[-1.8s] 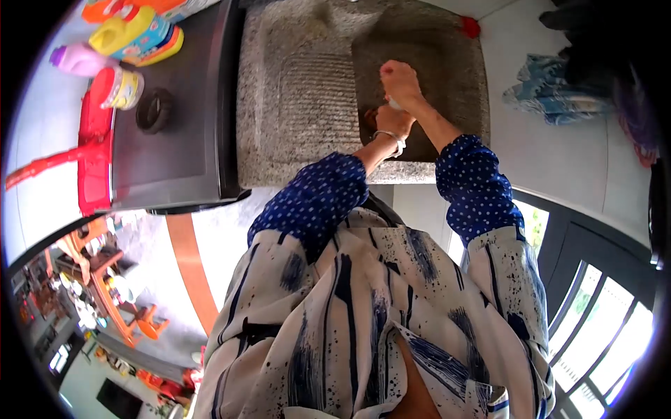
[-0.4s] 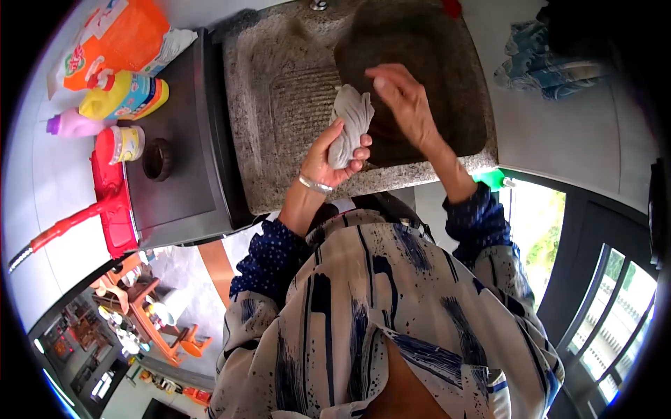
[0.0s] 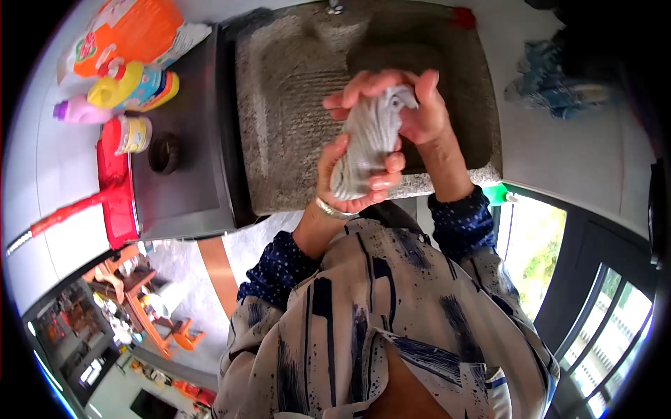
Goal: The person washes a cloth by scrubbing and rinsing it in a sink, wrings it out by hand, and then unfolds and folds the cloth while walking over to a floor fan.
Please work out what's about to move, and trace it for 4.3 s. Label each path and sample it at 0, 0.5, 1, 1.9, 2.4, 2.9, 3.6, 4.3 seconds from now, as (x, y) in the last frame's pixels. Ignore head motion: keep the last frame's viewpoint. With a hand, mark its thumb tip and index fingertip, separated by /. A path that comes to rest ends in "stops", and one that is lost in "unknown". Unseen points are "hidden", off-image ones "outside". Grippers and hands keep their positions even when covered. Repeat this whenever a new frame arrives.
light grey cloth: (369, 141) (411, 131) (397, 113) (301, 211) (291, 238) (272, 279) (294, 355) (245, 351)
brown scrub brush: (378, 135) (378, 135) (378, 135) (380, 101) (288, 74) (293, 84) (293, 84) hidden
left hand: (337, 130)/(400, 143) (427, 141)/(416, 141) (409, 125)/(393, 117) (309, 232)/(293, 226) (306, 251)/(293, 250) (288, 292)/(278, 291) (298, 350)/(299, 349) (243, 351)/(253, 346)
right hand: (431, 78)/(368, 94) (389, 91)/(382, 94) (398, 84)/(396, 85) (381, 114)/(387, 93) (306, 81)/(301, 61) (335, 105)/(325, 91) (259, 304)/(253, 299) (251, 257)/(255, 253)

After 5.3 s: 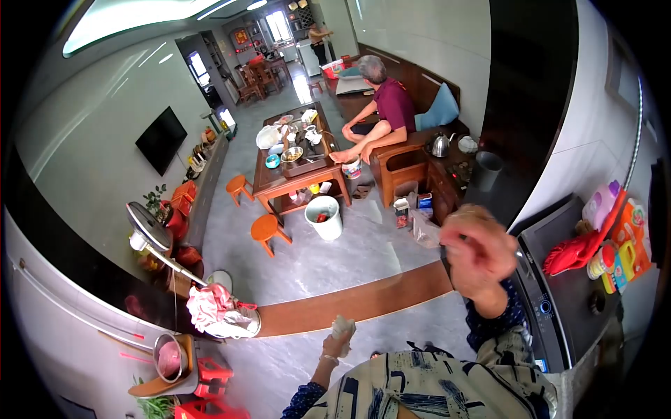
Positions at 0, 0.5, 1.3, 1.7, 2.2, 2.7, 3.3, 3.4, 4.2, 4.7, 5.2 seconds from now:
light grey cloth: (343, 330) (345, 312) (369, 301) (367, 302) (373, 298) (373, 302) (372, 298) (371, 299) (374, 298) (373, 288) (387, 288)
left hand: (349, 331)/(346, 336) (349, 313)/(350, 316) (372, 301)/(372, 306) (370, 303)/(371, 308) (376, 301)/(376, 306) (376, 306)/(376, 310) (375, 300)/(375, 304) (375, 300)/(375, 304) (377, 298)/(377, 302) (375, 290)/(376, 294) (389, 290)/(389, 293)
right hand: (445, 240)/(450, 230) (525, 384)/(560, 301) (573, 336)/(592, 249) (575, 285)/(581, 259) (561, 359)/(591, 279) (562, 360)/(585, 282) (557, 360)/(576, 285) (558, 358)/(576, 282) (567, 347)/(580, 275) (480, 257)/(487, 238) (435, 275)/(442, 272)

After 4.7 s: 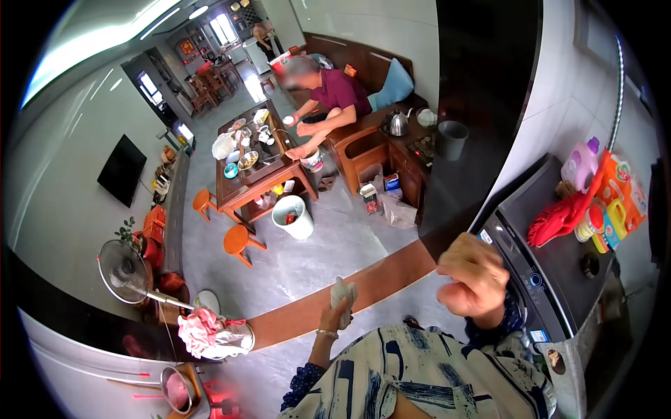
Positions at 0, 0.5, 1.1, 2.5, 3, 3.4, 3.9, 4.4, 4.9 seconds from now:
light grey cloth: (343, 296) (358, 295) (362, 293) (389, 292) (384, 297) (383, 299) (380, 299) (381, 301) (383, 305)
left hand: (345, 299)/(348, 302) (360, 297)/(362, 299) (364, 295)/(366, 297) (396, 303)/(386, 283) (373, 295)/(376, 288) (383, 301)/(380, 289) (378, 300)/(378, 288) stops
right hand: (434, 295)/(443, 268) (398, 289)/(405, 285) (389, 299)/(394, 296) (393, 284)/(398, 271) (393, 282)/(392, 277) (392, 285)/(391, 279) stops

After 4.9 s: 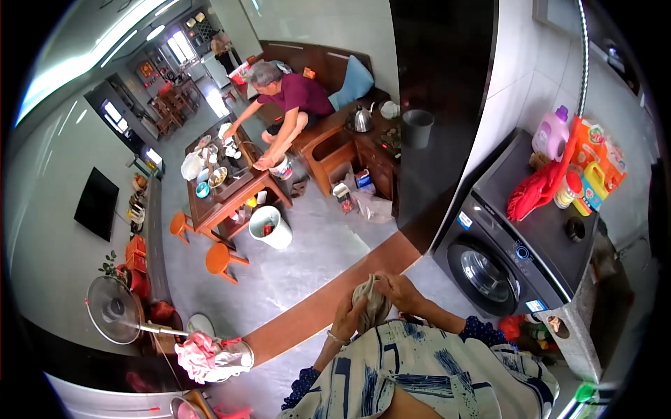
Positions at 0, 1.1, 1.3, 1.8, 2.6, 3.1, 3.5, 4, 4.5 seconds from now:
light grey cloth: (371, 303) (382, 296) (380, 295) (376, 297) (387, 303) (380, 299) (364, 281) (318, 262) (309, 270)
left hand: (364, 297)/(365, 289) (376, 297)/(374, 284) (374, 298)/(372, 285) (374, 305)/(370, 289) (384, 310)/(380, 295) (379, 307)/(374, 291) (361, 288)/(354, 271) (283, 261)/(294, 246) (304, 272)/(299, 260)
right hand: (376, 283)/(372, 278) (385, 275)/(381, 274) (382, 274)/(378, 272) (378, 280)/(375, 278) (388, 285)/(385, 284) (381, 282)/(378, 281) (366, 263)/(362, 257) (367, 257)/(366, 250) (314, 276)/(323, 271)

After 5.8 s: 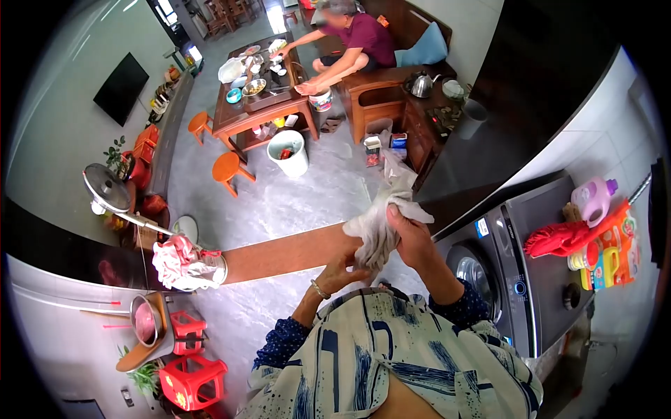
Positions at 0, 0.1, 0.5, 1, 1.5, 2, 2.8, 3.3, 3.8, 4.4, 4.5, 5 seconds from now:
light grey cloth: (383, 223) (381, 223) (381, 226) (382, 229) (386, 232) (390, 231) (365, 252) (294, 137) (338, 179) (354, 249) (353, 247) (356, 257)
left hand: (370, 275)/(371, 251) (372, 275)/(374, 252) (376, 277)/(378, 256) (373, 273)/(376, 265) (366, 271)/(374, 257) (369, 273)/(377, 254) (348, 259)/(363, 248) (274, 121)/(298, 112) (314, 136)/(335, 130) (354, 238)/(367, 230) (352, 239)/(365, 231) (347, 244)/(358, 241)
right hand: (390, 206)/(380, 203) (388, 211)/(378, 207) (388, 215)/(376, 210) (391, 219)/(380, 213) (402, 213)/(389, 205) (408, 208)/(392, 204) (401, 213)/(385, 225) (397, 228)/(387, 241) (410, 223)/(399, 232) (372, 240)/(361, 243) (370, 244)/(360, 248) (366, 248)/(359, 250)

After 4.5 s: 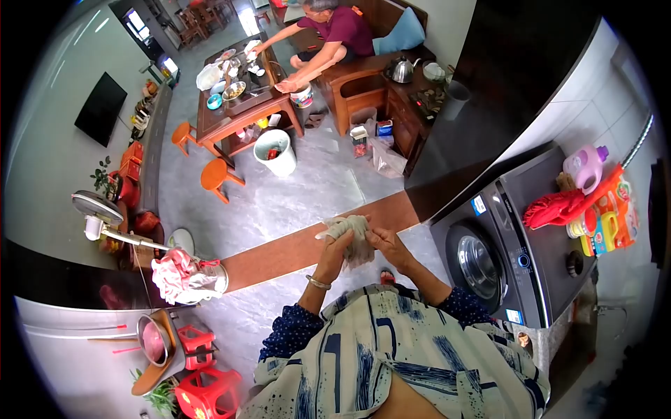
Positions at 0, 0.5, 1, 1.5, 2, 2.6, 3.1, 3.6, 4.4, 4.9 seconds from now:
light grey cloth: (352, 238) (357, 248) (330, 213) (320, 210) (339, 217) (342, 198) (348, 184) (346, 198) (350, 199) (366, 272)
left hand: (351, 231)/(363, 220) (347, 236)/(357, 232) (276, 206)/(291, 202) (243, 198)/(249, 194) (300, 234)/(300, 232) (285, 214)/(287, 207) (246, 170)/(251, 172) (269, 209)/(269, 214) (282, 227)/(284, 227) (315, 280)/(308, 268)
right hand: (369, 233)/(360, 238) (366, 237)/(359, 240) (387, 183)/(378, 183) (388, 144)/(378, 148) (378, 179)/(374, 178) (397, 159)/(391, 158) (420, 121)/(412, 126) (409, 154)/(409, 160) (415, 181)/(415, 180) (416, 231)/(413, 225)

